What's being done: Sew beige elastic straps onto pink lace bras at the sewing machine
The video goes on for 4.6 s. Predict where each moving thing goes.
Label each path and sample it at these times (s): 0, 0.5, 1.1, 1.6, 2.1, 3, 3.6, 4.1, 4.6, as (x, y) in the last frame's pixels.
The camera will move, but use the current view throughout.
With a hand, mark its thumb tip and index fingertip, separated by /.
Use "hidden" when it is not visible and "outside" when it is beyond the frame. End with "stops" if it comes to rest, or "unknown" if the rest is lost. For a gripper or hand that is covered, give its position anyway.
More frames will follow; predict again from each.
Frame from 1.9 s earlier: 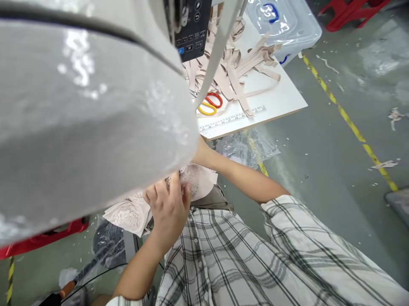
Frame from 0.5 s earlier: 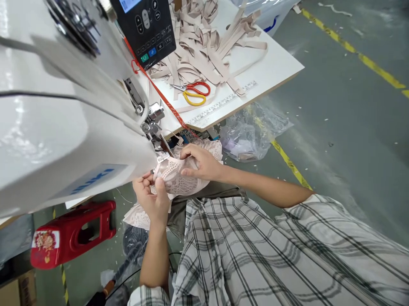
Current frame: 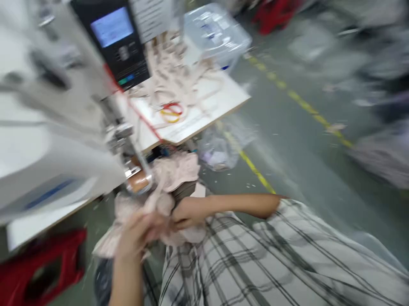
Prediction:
pink lace bra: (167, 212) (167, 210) (166, 206) (163, 200) (154, 204) (145, 216) (148, 209) stops

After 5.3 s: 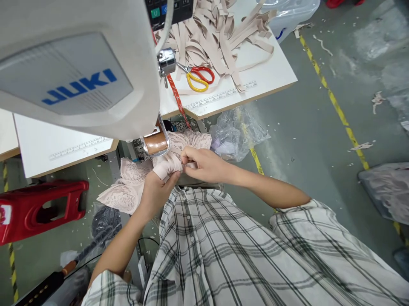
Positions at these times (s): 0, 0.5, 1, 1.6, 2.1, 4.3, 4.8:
pink lace bra: (169, 163) (171, 165) (169, 165) (147, 154) (149, 150) (161, 152) (160, 152)
left hand: (179, 172)/(179, 169) (179, 164)/(175, 173) (177, 162)/(174, 169) (161, 178)/(148, 154) (161, 167)/(158, 145) (161, 159)/(151, 141) (162, 159)/(152, 141)

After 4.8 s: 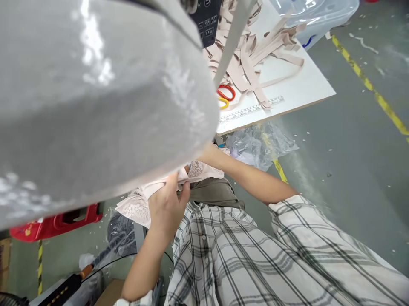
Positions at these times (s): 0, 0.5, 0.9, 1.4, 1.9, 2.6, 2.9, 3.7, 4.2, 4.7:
pink lace bra: (182, 175) (180, 174) (181, 180) (187, 188) (187, 190) (194, 179) (194, 181) (187, 194) (185, 193) (179, 197)
red and yellow scissors: (224, 96) (224, 96) (224, 96) (224, 96) (224, 96) (224, 96) (213, 95) (202, 208) (201, 205) (204, 210)
left hand: (184, 183)/(174, 164) (182, 185)/(166, 165) (207, 201)/(184, 182) (197, 194)/(195, 205) (187, 190)/(190, 200) (186, 182)/(184, 194) (185, 186)/(185, 196) (182, 190)/(183, 196) (178, 188)/(180, 196) (171, 189)/(173, 199)

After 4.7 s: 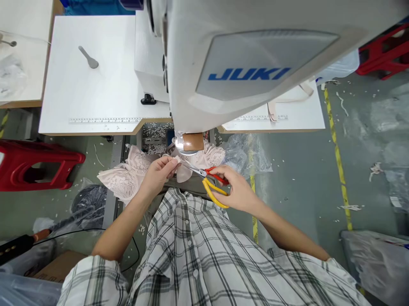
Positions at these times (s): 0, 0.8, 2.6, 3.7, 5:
pink lace bra: (183, 168) (180, 167) (183, 170) (179, 154) (179, 151)
red and yellow scissors: (211, 181) (204, 178) hidden hidden (236, 89)
left hand: (178, 159)/(176, 170) (175, 159)/(174, 171) (199, 196)/(185, 159) (191, 161)/(189, 138) (193, 161)/(192, 139)
right hand: (211, 189)/(209, 174) (207, 184)/(203, 173) (204, 144)/(203, 149) (197, 111)/(195, 115) (213, 115)/(209, 117)

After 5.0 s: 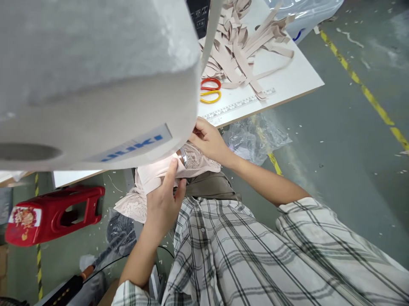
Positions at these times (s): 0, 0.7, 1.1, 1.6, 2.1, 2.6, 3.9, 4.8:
pink lace bra: (173, 168) (171, 167) (194, 177) (205, 161) (213, 151) (205, 155) (205, 155) hidden
pink lace bra: (133, 202) (133, 202) (133, 202) (133, 202) (133, 202) (140, 206) (222, 192) (220, 197)
beige elastic strap: hidden hidden hidden hidden hidden hidden (259, 69) (223, 164)
left hand: (182, 181)/(175, 160) (188, 181)/(158, 158) (217, 211)/(197, 186) unknown
right hand: (184, 133)/(183, 134) (189, 156)/(189, 147) (212, 172)/(203, 172) unknown

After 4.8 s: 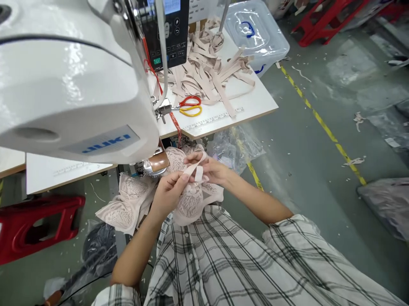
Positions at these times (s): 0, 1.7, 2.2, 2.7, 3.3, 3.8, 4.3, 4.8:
pink lace bra: (190, 194) (173, 182) (176, 182) (177, 180) (172, 175) (171, 175) (170, 175) (175, 174)
beige elastic strap: (197, 167) hidden hidden hidden (158, 159) (154, 160) (157, 158) hidden
left hand: (188, 175)/(194, 182) (156, 172)/(162, 164) (156, 169)/(162, 164) (156, 169)/(161, 163) (153, 173)/(157, 165) (157, 173)/(161, 167) (156, 174)/(157, 165) (175, 178)/(167, 159)

